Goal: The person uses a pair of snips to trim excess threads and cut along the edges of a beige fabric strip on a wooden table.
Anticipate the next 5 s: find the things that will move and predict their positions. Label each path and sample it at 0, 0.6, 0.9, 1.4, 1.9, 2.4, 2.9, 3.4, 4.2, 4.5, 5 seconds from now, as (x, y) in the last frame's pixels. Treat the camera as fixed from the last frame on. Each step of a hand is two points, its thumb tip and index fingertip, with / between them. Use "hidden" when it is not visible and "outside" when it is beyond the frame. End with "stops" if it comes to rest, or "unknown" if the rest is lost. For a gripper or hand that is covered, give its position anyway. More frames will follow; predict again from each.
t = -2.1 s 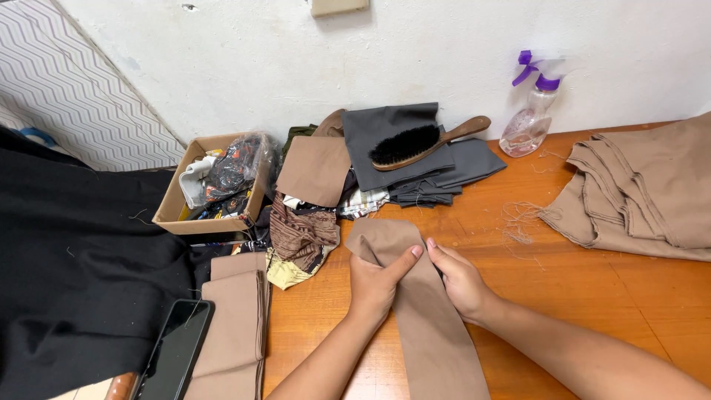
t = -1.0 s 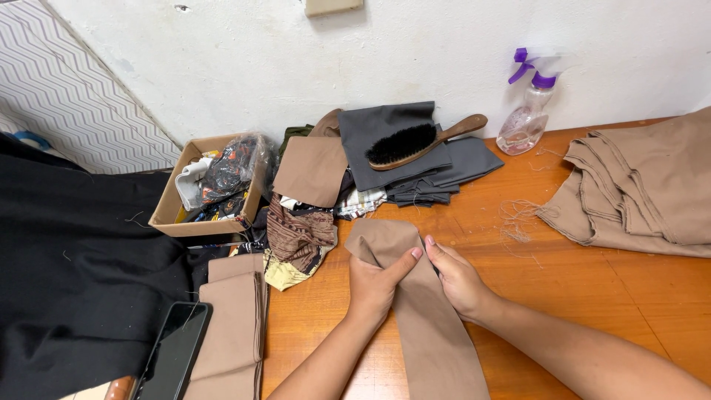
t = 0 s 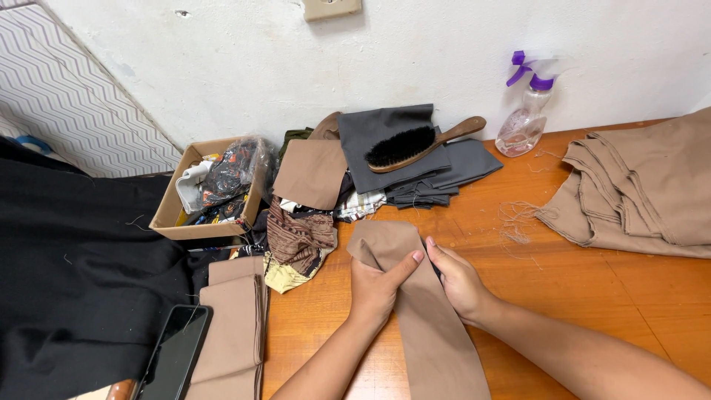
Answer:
long beige fabric strip: (428, 318) (430, 318) (429, 318) (430, 319) (430, 318) (418, 303) (419, 306) (418, 308) (421, 304) stops
black thread snips: (437, 269) (437, 268) (436, 268) (436, 269) (437, 269) (430, 252) (430, 251) (428, 265) stops
left hand: (431, 253)/(403, 237) (434, 252)/(406, 235) (434, 254)/(406, 235) (435, 253)/(407, 233) (433, 254)/(407, 234) (362, 234)/(361, 219) (363, 227)/(364, 219) (404, 242)/(387, 219) (418, 246)/(389, 227) stops
right hand: (424, 237)/(405, 255) (424, 231)/(405, 255) (427, 231)/(406, 254) (427, 231)/(404, 253) (426, 230)/(400, 249) (410, 258)/(413, 257) (410, 259)/(412, 256) (414, 237)/(402, 247) (416, 236)/(401, 260) (419, 241)/(401, 254) (423, 241)/(401, 255)

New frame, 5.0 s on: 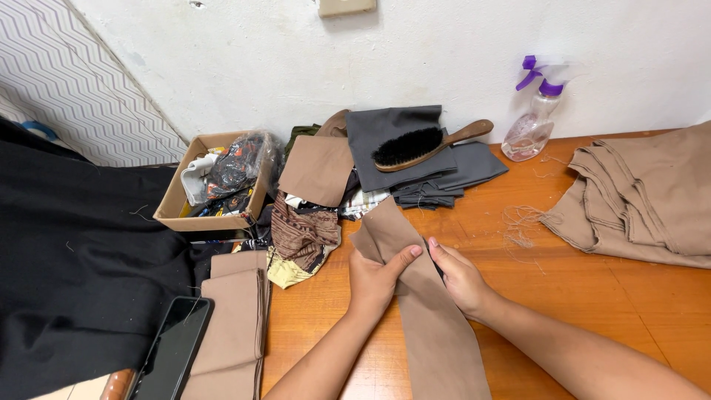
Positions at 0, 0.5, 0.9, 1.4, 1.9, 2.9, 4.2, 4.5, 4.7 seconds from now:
right hand: (431, 241)/(408, 254) (428, 237)/(403, 254) (430, 236)/(405, 256) (429, 237)/(407, 257) (429, 234)/(408, 258) (430, 234)/(407, 247) (434, 232)/(433, 265) stops

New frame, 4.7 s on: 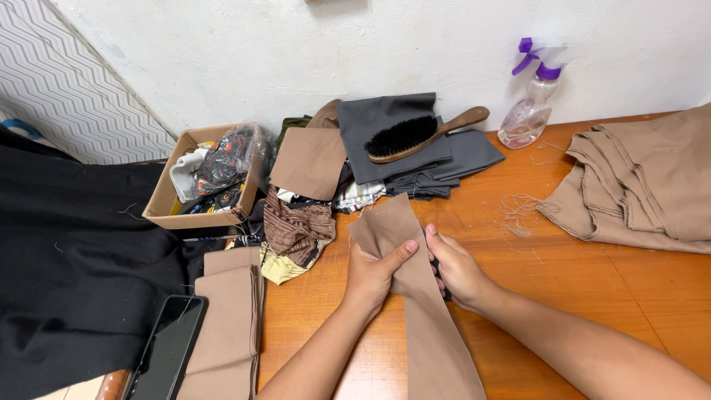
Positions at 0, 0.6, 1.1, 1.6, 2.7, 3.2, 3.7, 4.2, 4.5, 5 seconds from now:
left hand: (428, 240)/(400, 218) (431, 246)/(403, 220) (434, 247)/(405, 220) (433, 248)/(407, 223) (438, 251)/(415, 229) (438, 252)/(415, 229) (440, 257)/(417, 233) (440, 257)/(418, 237) (440, 257)/(418, 237) (435, 254)/(418, 239)
right hand: (431, 223)/(430, 258) (433, 224)/(430, 256) (432, 222)/(431, 258) (433, 222)/(430, 257) (436, 221)/(425, 254) (438, 223)/(424, 252) (439, 221)/(420, 247) (440, 214)/(414, 240) stops

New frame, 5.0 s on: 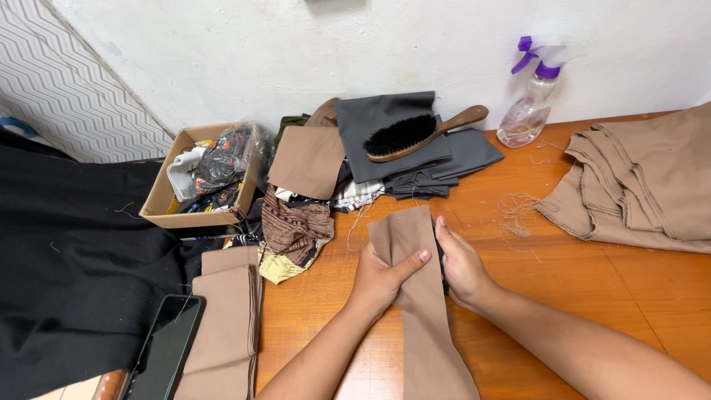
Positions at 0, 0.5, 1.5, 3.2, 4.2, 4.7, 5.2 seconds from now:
long beige fabric strip: (423, 306) (423, 306) (419, 306) (416, 324) (326, 361) outside outside
black thread snips: (441, 261) (442, 262) (440, 257) (451, 232) (480, 234) (420, 277) (408, 314)
left hand: (434, 253)/(416, 238) (435, 257)/(416, 237) (439, 256)/(418, 235) (423, 276)/(411, 255) unknown
right hand: (440, 209)/(413, 238) (444, 214)/(407, 226) (446, 216)/(426, 243) (424, 226)/(427, 224) (460, 215)/(466, 213) (403, 295)/(402, 280) (381, 336)/(379, 315)

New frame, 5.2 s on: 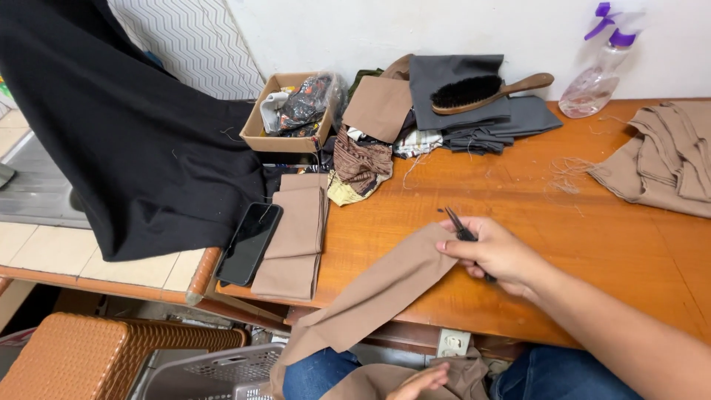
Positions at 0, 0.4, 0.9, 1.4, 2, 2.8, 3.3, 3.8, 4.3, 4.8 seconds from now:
long beige fabric strip: (367, 300) (357, 347) (364, 355) (361, 379) (373, 352) (383, 261) (380, 261) (391, 268) (394, 278) (369, 278)
black thread snips: (464, 234) (501, 390) outside outside outside (478, 275) (480, 268) (480, 285) (487, 291) (467, 308)
left hand: (420, 390)/(445, 370) (430, 363)/(434, 361) (422, 363)/(430, 336) (383, 391)/(381, 351) (393, 361)/(400, 322) (427, 263)/(415, 247) (424, 258)/(425, 242) (432, 262)/(432, 248) (442, 269)/(445, 260) (418, 263)/(416, 260)
right hand: (438, 248)/(436, 234) (475, 377)/(486, 378) (520, 394)/(505, 351) outside/(540, 399) outside (446, 273)/(445, 267) (456, 261)/(454, 254) (457, 284)/(457, 279) (472, 280)/(471, 292) (463, 282)/(450, 304)

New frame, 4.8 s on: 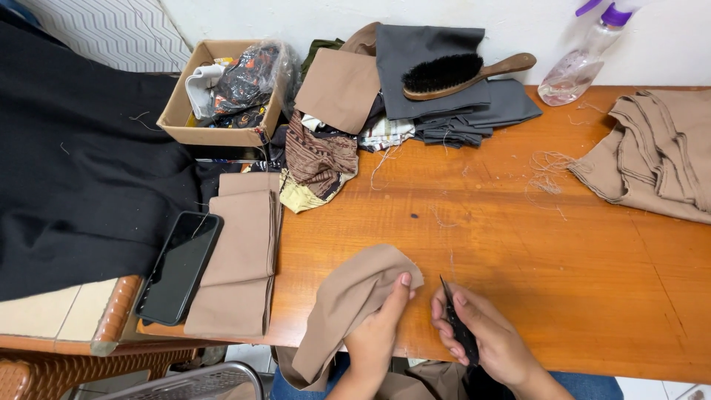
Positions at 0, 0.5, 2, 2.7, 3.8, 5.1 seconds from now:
black thread snips: (460, 324) (445, 323) (445, 316) stops
left hand: (404, 277)/(400, 272) (408, 283)/(403, 281) (412, 285)/(405, 293) (413, 287)/(408, 287) (420, 289)/(421, 307) (422, 289)/(424, 313)
right hand: (455, 295)/(438, 318) (441, 289)/(434, 320) (442, 283)/(441, 322) stops

